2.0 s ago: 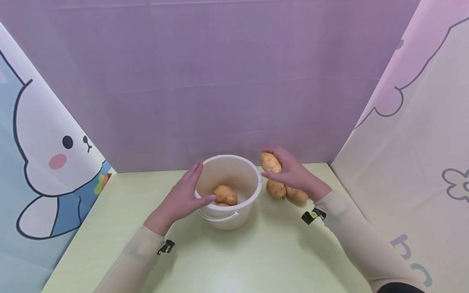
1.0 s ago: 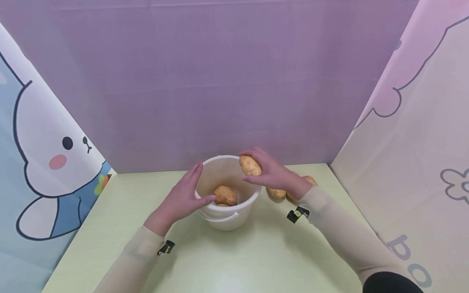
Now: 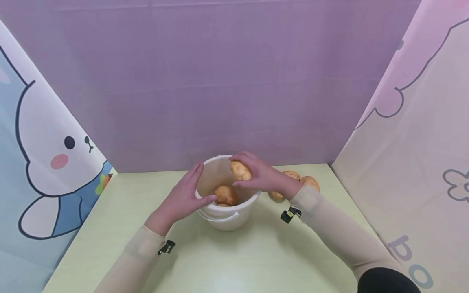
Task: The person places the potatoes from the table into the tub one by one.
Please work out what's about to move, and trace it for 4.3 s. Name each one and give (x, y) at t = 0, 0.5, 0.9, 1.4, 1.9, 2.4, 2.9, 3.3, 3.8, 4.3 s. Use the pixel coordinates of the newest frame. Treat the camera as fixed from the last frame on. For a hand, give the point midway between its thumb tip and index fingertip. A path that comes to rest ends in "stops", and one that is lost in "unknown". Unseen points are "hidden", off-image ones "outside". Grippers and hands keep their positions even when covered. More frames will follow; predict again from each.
tan oval potato: (240, 171) (239, 173) (242, 199) stops
right hand: (230, 173) (229, 175) (232, 171) (250, 164) (270, 168) (285, 169) (300, 172) (304, 174) stops

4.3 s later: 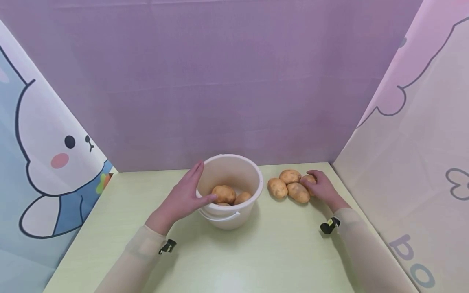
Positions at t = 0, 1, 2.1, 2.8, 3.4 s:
tan oval potato: (309, 183) (308, 181) (308, 175) (294, 169) (284, 162)
right hand: (304, 176) (303, 177) (302, 171) (288, 166) (278, 161)

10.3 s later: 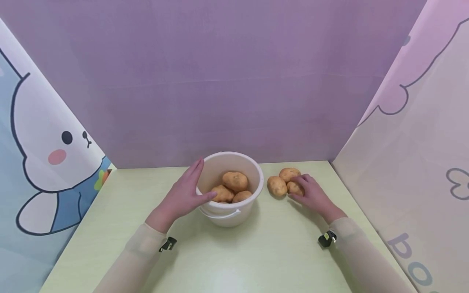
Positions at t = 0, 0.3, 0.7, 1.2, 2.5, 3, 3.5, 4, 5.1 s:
tan oblong potato: (296, 190) (296, 190) (296, 190) (296, 189) (294, 180) (291, 176) (286, 171) (280, 164) (257, 161)
right hand: (289, 188) (288, 189) (288, 189) (288, 188) (286, 179) (282, 176) (278, 170) (270, 164) (248, 162)

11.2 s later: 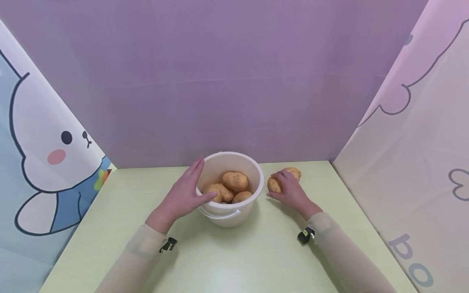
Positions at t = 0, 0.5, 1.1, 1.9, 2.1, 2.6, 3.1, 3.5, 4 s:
tan oval potato: (275, 186) (274, 186) (275, 186) (276, 181) (277, 180) (278, 175) (279, 171) (279, 167) (278, 164)
right hand: (268, 186) (268, 187) (269, 186) (270, 181) (271, 180) (273, 175) (273, 171) (272, 167) (271, 164)

